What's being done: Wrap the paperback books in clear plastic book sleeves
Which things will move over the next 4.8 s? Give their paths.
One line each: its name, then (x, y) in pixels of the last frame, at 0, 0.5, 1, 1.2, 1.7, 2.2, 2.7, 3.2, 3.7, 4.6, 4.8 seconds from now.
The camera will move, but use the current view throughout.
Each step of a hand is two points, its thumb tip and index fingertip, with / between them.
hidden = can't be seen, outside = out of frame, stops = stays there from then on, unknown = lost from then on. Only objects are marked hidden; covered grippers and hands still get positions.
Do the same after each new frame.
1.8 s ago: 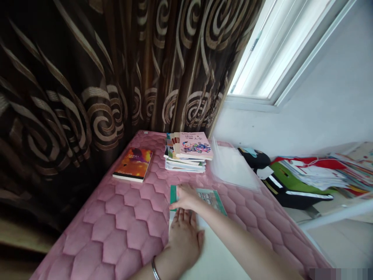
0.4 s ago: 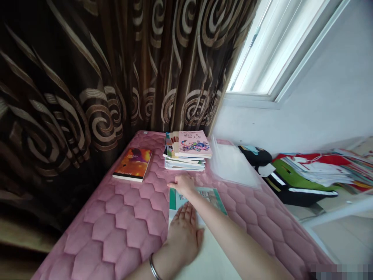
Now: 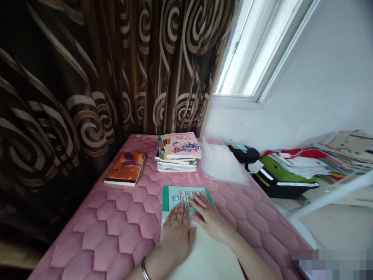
left hand: (194, 228)/(189, 209) (205, 230)/(199, 210) (216, 229)/(208, 211) (218, 229)/(207, 211) (216, 229)/(207, 211) (217, 229)/(206, 210) (217, 229)/(206, 210) (217, 228)/(206, 209) (217, 228)/(206, 210) (206, 223)/(199, 205) (192, 209)/(186, 194)
right hand: (192, 215)/(188, 200) (206, 212)/(203, 211) (208, 198)/(215, 199) (205, 186)/(212, 192) (213, 210)/(218, 207) (206, 187)/(213, 191) (211, 210)/(218, 207) (205, 188)/(212, 193) (211, 211)/(216, 205) (197, 201)/(195, 188) (196, 201)/(195, 188)

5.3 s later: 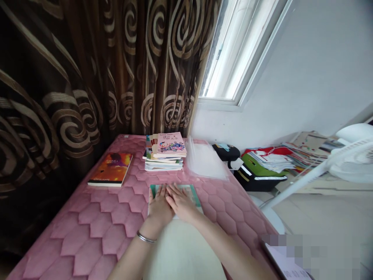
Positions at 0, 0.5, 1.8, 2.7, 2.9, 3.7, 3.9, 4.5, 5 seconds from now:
green paperback book in clear sleeve: (177, 226) (177, 226) (178, 225) (179, 225) (178, 225) (178, 225) (178, 226) (178, 227) (180, 211)
left hand: (174, 203)/(170, 188) (172, 202)/(170, 188) (165, 197)/(156, 185) (199, 249)/(190, 225) (192, 258)/(194, 246) (191, 257)/(193, 249) (193, 258)/(194, 249) (194, 267)/(194, 257) (148, 227)/(155, 223)
right hand: (167, 196)/(166, 187) (162, 194)/(164, 185) (185, 193)/(188, 184) (184, 194)/(187, 185) (183, 194)/(186, 185) (183, 194)/(185, 186) (182, 194)/(184, 186) (173, 194)/(173, 186) unknown

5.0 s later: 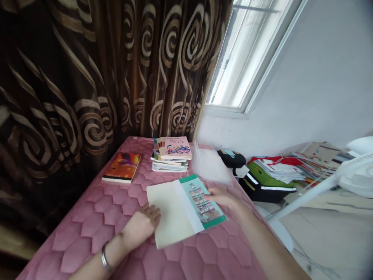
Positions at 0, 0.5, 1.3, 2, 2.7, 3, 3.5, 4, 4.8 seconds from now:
green paperback book in clear sleeve: (185, 208) (186, 204) (185, 202) (169, 203) stops
left hand: (155, 219)/(162, 217) (152, 207)/(162, 209) (157, 195)/(158, 192) (152, 191)/(155, 190) (156, 194)/(154, 191) (156, 195)/(154, 192) (156, 194)/(154, 192) (157, 195)/(154, 192) (162, 202)/(159, 203)

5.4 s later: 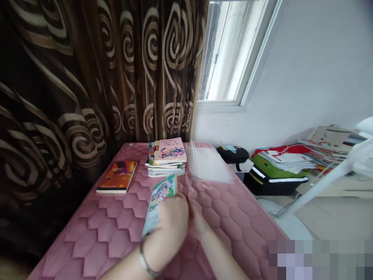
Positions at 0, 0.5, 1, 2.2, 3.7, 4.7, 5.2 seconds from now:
green paperback book in clear sleeve: (160, 202) (174, 215) (175, 210) stops
left hand: (175, 203)/(179, 201) (161, 204)/(158, 198) (156, 200)/(155, 194) (166, 200)/(165, 189) (176, 221)/(175, 204) (167, 234)/(164, 213) (161, 243)/(165, 218)
right hand: (187, 193)/(169, 195) (184, 194)/(181, 196) (185, 192)/(184, 187) (188, 195)/(183, 189) (181, 213)/(180, 199) (187, 244)/(183, 217) (192, 241)/(184, 219)

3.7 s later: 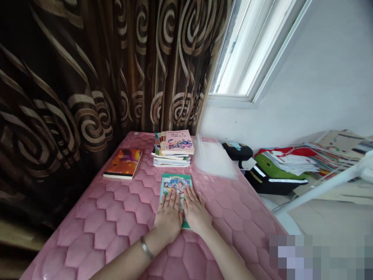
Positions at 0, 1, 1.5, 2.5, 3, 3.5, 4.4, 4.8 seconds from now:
green paperback book in clear sleeve: (177, 200) (179, 198) (179, 199) (178, 191) stops
left hand: (180, 208)/(180, 193) (171, 219)/(169, 200) (165, 226)/(170, 204) (174, 216)/(181, 208) (161, 216)/(167, 207) (164, 219)/(171, 208) (161, 216)/(163, 209) (163, 217)/(167, 204)
right hand: (185, 201)/(184, 188) (190, 229)/(188, 205) (195, 227)/(188, 207) (178, 217)/(178, 211) (199, 216)/(194, 210) (194, 217)/(192, 210) (201, 216)/(195, 210) (186, 191)/(181, 184)

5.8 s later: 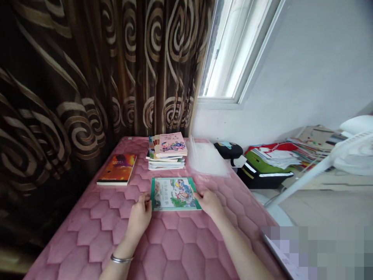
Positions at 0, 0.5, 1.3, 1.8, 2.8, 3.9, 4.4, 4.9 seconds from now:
left hand: (147, 201)/(151, 194) (152, 201)/(152, 195) (168, 204)/(173, 200) (152, 204)/(155, 201) (168, 206)/(169, 203) (150, 206)/(155, 201) (151, 204)/(154, 198) (153, 199)/(155, 192)
right hand: (195, 193)/(198, 200) (194, 189)/(196, 197) (174, 207)/(175, 205) (197, 204)/(191, 201) (175, 208)/(177, 202) (191, 194)/(188, 184) (177, 180)/(176, 177) (188, 195)/(189, 196)

